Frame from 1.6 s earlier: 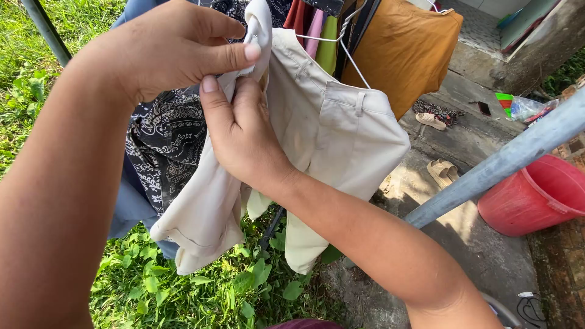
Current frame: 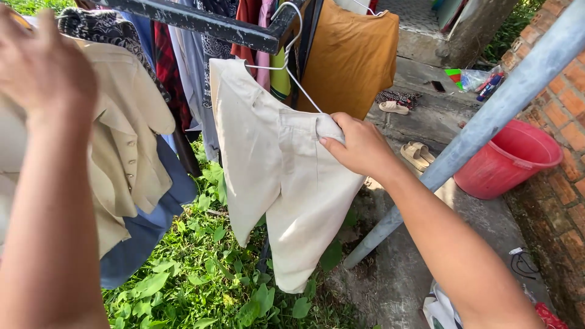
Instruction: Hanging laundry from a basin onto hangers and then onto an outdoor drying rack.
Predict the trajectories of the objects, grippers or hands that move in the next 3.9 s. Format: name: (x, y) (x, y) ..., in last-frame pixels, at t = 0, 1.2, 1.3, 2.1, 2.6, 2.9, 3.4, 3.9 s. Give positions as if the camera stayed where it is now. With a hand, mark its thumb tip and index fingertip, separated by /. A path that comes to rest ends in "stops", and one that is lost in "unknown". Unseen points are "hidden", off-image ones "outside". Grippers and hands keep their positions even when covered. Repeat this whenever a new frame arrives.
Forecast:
cream button-up shirt on hanger: (105, 142) (27, 173) (27, 173) (27, 173) hidden hidden hidden hidden
cream shorts on wire hanger: (285, 169) (188, 218) (170, 213) (119, 178) (178, 166) stops
left hand: (87, 67)/(81, 46) (180, 163)/(177, 160) (146, 166)/(144, 162) (58, 105)/(61, 104) (136, 136)/(131, 122) (279, 189)/(280, 177) (367, 268)/(382, 248) (424, 306)/(438, 291)
right hand: (323, 140)/(334, 124) (191, 208)/(192, 189) (187, 223)/(184, 188) (353, 175)/(350, 155) (388, 192)/(394, 176) (393, 234)/(406, 215) outside outside

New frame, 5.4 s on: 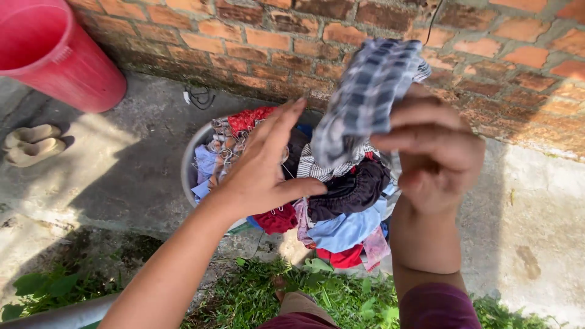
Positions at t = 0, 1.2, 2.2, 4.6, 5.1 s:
blue-and-white checkered shorts: (366, 96) outside outside hidden outside
white wire hanger: hidden hidden hidden (255, 163) (183, 190)
left hand: (319, 182)/(302, 109) outside outside unknown
right hand: (413, 173)/(385, 130) (152, 242)/(156, 225) (178, 278)/(179, 245) (254, 172)/(254, 164) (236, 167)/(228, 161)

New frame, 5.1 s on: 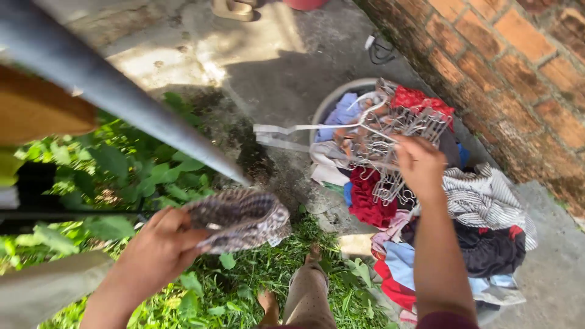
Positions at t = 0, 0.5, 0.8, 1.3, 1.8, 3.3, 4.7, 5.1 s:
blue-and-white checkered shorts: (238, 221) (248, 241) (236, 266) (204, 268) (194, 266) (224, 276) (190, 266) (184, 275)
white wire hanger: (338, 130) (328, 209) (270, 212) (219, 206) (146, 252) (181, 290) (98, 275) (51, 273)
left hand: (200, 251)/(209, 233) (210, 279)/(214, 267) (196, 288)/(186, 269) outside/(133, 307) outside outside/(85, 315) outside/(31, 313) outside
right hand: (398, 146)/(395, 136) (410, 178)/(400, 168) (384, 216)/(385, 212) (265, 263)/(259, 234) (298, 209)/(302, 194) (146, 226)/(150, 214) (253, 188)/(238, 169) (215, 243)/(203, 237)

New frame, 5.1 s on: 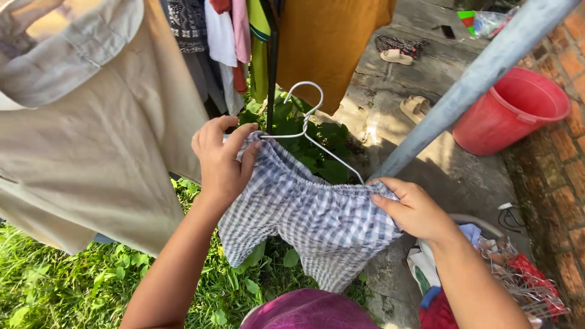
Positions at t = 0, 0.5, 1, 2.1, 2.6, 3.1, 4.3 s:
blue-and-white checkered shorts: (306, 215) (236, 192) (166, 181) (125, 149) (228, 154) stops
white wire hanger: (304, 144) (219, 155) (65, 72) outside hidden hidden hidden
left hand: (261, 150)/(258, 136) (258, 189)/(247, 176) (74, 145)/(77, 123) (18, 43)/(5, 7) unknown
right hand: (371, 203)/(362, 195) (264, 237)/(264, 212) (280, 251)/(268, 215) (309, 228)/(305, 191) (331, 233)/(329, 197) (378, 249)/(384, 216) (402, 245)/(415, 223)

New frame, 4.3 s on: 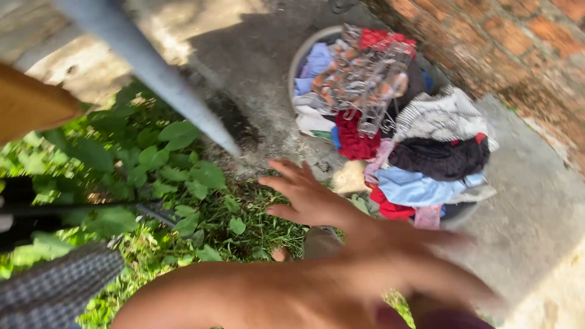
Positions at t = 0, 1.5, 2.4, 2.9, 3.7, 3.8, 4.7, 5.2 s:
black shorts with red stripes: (439, 157) (433, 172) (338, 188) (315, 207) (342, 194) (335, 208) (302, 201) (254, 175)
left hand: (439, 292)/(463, 220) (244, 214)/(237, 203) (307, 178)/(316, 149) (238, 210)/(243, 204) (310, 215)/(303, 207) (281, 210)/(276, 205) (193, 209)/(175, 192) (135, 163)/(117, 158)
right hand: (271, 211)/(264, 178) (405, 196)/(414, 194) (390, 176)/(402, 168) (426, 165)/(433, 154) (401, 190)/(417, 174) (413, 189)/(432, 175) (468, 158)/(471, 159) (360, 150)/(386, 137)

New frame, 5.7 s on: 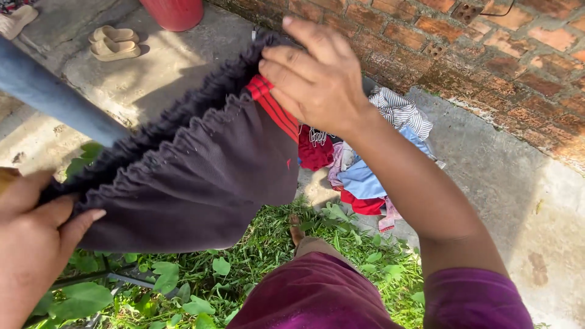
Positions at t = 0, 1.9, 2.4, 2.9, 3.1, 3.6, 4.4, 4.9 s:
black shorts with red stripes: (192, 174) hidden hidden (187, 244) (183, 220) (186, 168) (192, 208) (214, 196)
silver-white wire hanger: hidden (311, 119) (316, 118) (312, 83) (263, 105) (252, 176) (295, 113) (246, 136)
right hand: (274, 78)/(271, 62) (302, 135)/(300, 133) (311, 136)/(309, 129) (329, 108)/(328, 103) (322, 116)/(315, 111) (327, 143)/(316, 145) (362, 109)/(347, 108) (319, 106)/(307, 108)

